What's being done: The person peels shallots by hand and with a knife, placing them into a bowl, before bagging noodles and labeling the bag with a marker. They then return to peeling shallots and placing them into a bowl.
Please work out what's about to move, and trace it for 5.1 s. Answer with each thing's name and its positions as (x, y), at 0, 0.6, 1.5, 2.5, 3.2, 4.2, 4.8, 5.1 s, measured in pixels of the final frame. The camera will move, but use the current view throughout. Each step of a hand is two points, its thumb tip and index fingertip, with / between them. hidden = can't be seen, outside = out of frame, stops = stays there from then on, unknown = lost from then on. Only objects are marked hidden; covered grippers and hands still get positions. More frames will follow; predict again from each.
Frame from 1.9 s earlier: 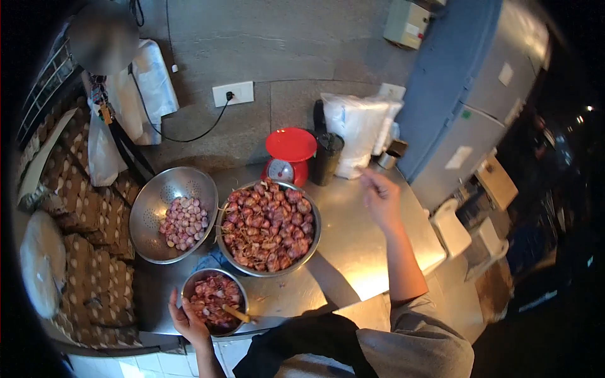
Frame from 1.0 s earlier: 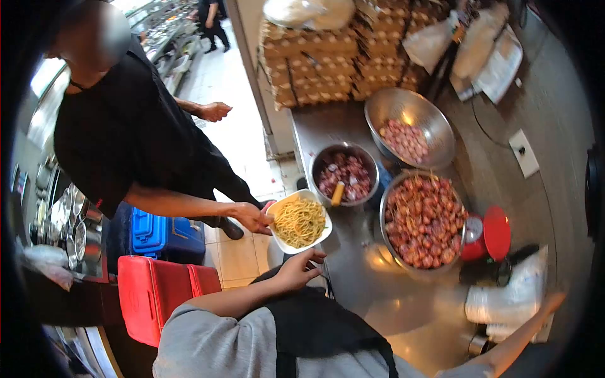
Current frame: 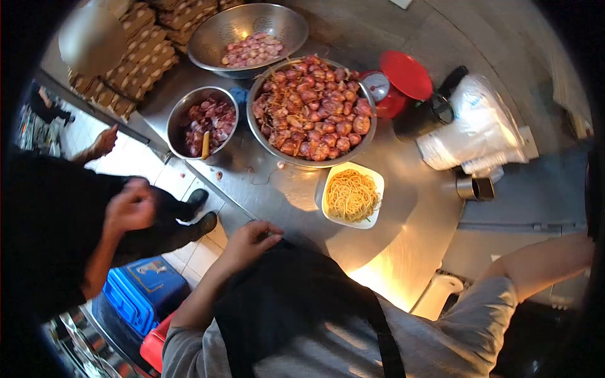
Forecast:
white square bowl of noodles: (353, 196) (353, 196) (359, 201) (428, 282) (400, 262) (394, 200) (389, 193) (392, 211)
clear plastic bag: (463, 150) (306, 296) (197, 185) (367, 235) (384, 237) (386, 213) (379, 215) (375, 229)
left hand: (278, 238)/(279, 234) (313, 203)/(334, 183) (148, 222)/(139, 230) (390, 270)/(391, 261) (404, 293)/(415, 290) (379, 286)/(373, 279) (378, 180)/(375, 161) (372, 207)/(363, 190)

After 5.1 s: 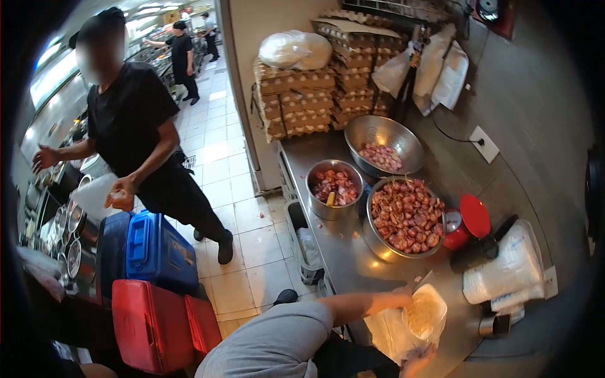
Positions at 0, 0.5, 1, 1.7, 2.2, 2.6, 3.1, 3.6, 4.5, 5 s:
white square bowl of noodles: (424, 313) (424, 304) (419, 312) (440, 257) (377, 119) (362, 107) (393, 128) (421, 297) (426, 305) (426, 304)
clear plastic bag: (405, 324) (410, 316) (407, 322) (428, 264) (368, 122) (359, 112) (387, 132) (411, 301) (420, 307) (418, 306)
steel colander of peeled shallots: (383, 146) (383, 146) (383, 146) (383, 146) (383, 146) (388, 146) (406, 152) stops
left hand: (411, 304)/(410, 291) (402, 315)/(413, 305) (397, 320)/(407, 310) (412, 262)/(425, 253) (355, 114)/(365, 114) (346, 105)/(354, 109) (369, 119)/(380, 125) (406, 283)/(409, 291) (421, 305)/(418, 301) (412, 292)/(411, 281)
right hand: (423, 348)/(432, 341) (412, 315)/(421, 308) (409, 324)/(414, 317) (445, 285)/(450, 269) (431, 162)/(438, 164) (418, 161)/(421, 165) (436, 187)/(441, 191) (460, 338)/(458, 336) (523, 319)/(518, 315) (501, 318)/(506, 312)

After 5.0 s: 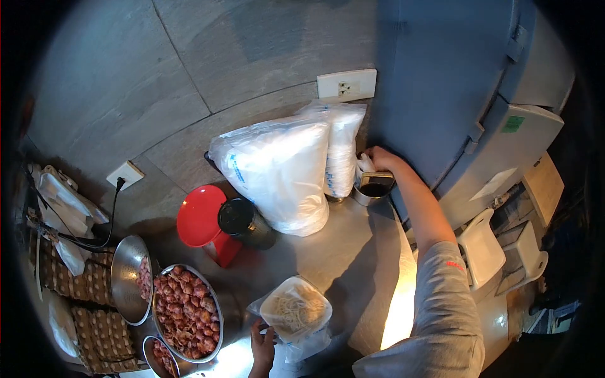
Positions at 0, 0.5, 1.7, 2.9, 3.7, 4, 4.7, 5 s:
marker pen: hidden hidden (381, 130) (347, 284) (294, 314) (288, 321) (291, 324) (300, 324)
black marker cap: hidden hidden hidden (299, 360) (271, 332) stops
left hand: (271, 330)/(261, 321) (272, 327)/(268, 321) (263, 330)/(252, 322) (302, 367)/(305, 364) (293, 340)/(269, 329) stops
right hand: (367, 170)/(363, 155) (358, 167)/(356, 171) (385, 127)/(387, 119) (392, 247)/(377, 275) (286, 320)/(286, 317) (283, 326)/(277, 320) (288, 326)/(279, 320) (297, 326)/(287, 322)

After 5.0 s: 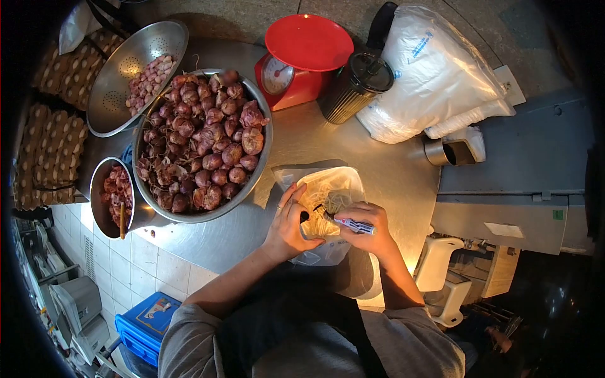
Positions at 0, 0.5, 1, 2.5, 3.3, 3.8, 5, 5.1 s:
white square bowl of noodles: (328, 198) (328, 198) (328, 198) (328, 198) (328, 198) (330, 200) (51, 150) (50, 140)
clear plastic bag: (320, 211) (320, 211) (320, 211) (320, 211) (320, 211) (326, 206) (50, 151) (49, 141)
marker pen: (353, 225) (355, 219) (357, 209) (368, 249) hidden hidden hidden hidden
left hand: (320, 238)/(308, 212) (320, 239)/(308, 213) (319, 239)/(308, 213) (370, 263)/(367, 232) (306, 261)/(304, 244) (304, 228)/(299, 216) (32, 169)/(44, 153) (35, 156)/(48, 140)
right hand: (344, 226)/(340, 215) (347, 219)/(344, 210) (349, 209)/(347, 200) (372, 241)/(372, 243) (493, 154)/(491, 152) (358, 219)/(356, 205) (50, 144)/(69, 122) (39, 136)/(54, 122)

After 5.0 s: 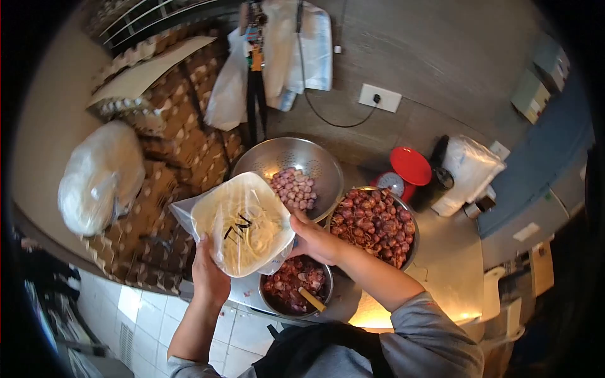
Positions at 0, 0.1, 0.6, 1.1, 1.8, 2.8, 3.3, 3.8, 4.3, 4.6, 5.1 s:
white square bowl of noodles: (243, 225) (252, 214) (342, 158) (362, 140) (292, 154) (254, 146) hidden hidden hidden hidden hidden
clear plastic bag: (237, 226) (247, 214) (340, 159) (361, 145) (295, 161) hidden hidden hidden hidden hidden hidden
steel colander of peeled shallots: (293, 179) (293, 179) (293, 179) (286, 189) (254, 222) (269, 210) (282, 194) stops
wooden-handled knife: (308, 297) (308, 297) (308, 297) (308, 297) (308, 297) (308, 297) (308, 297) (305, 291) (354, 300) (370, 293) (403, 276)
small steel bowl of shallot peels: (296, 287) (296, 287) (296, 287) (296, 287) (296, 287) (296, 287) (296, 287) (294, 290) (328, 299) stops
left hand: (204, 237)/(219, 226) (213, 222)/(228, 213) (303, 146)/(296, 152) (245, 214)/(237, 207) (199, 242)/(185, 225) (215, 223)/(204, 211) (235, 217)/(229, 215) (267, 279)/(266, 271) (293, 288)/(284, 278) (351, 245)/(353, 242) (364, 242)/(358, 226)
right hand: (291, 216)/(282, 205) (299, 203)/(278, 198) (376, 173)/(358, 158) (383, 154)/(374, 143) (307, 156)/(302, 156) (309, 148)/(310, 143) (379, 267)/(378, 265) (319, 301)/(311, 292) (377, 309)/(374, 300) (386, 314)/(382, 313) (411, 290)/(402, 293)

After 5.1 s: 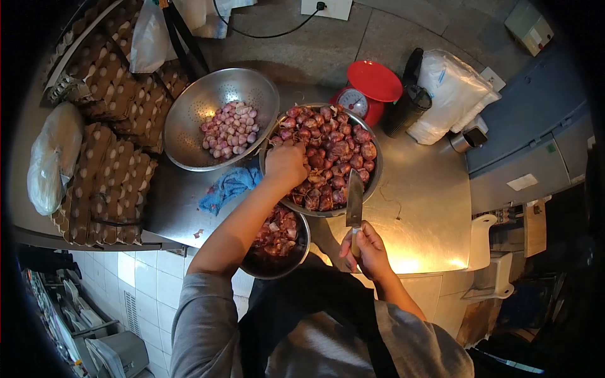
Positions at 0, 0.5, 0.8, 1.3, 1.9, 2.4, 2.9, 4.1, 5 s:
wooden-handled knife: (354, 212) (363, 220) (346, 202) (322, 190) hidden hidden (282, 247) (272, 229) (274, 242)
single shallot: hidden (314, 157) (301, 190) hidden hidden hidden (267, 247) (273, 243) (259, 244)
left hand: (308, 168)/(300, 148) (317, 160)/(314, 150) (289, 183)/(303, 174) (305, 202)/(305, 183) (279, 176)/(288, 173) (281, 235)/(276, 234) (260, 245)/(264, 231) (269, 248)/(268, 234) (257, 244)/(253, 232)
right hand: (360, 231)/(351, 235) (363, 238)/(362, 236) (358, 215)/(335, 207) (336, 200)/(323, 193) (341, 179)/(349, 153) (294, 240)/(289, 214) (296, 263)/(283, 236) (285, 243)/(283, 237) (290, 260)/(276, 238)

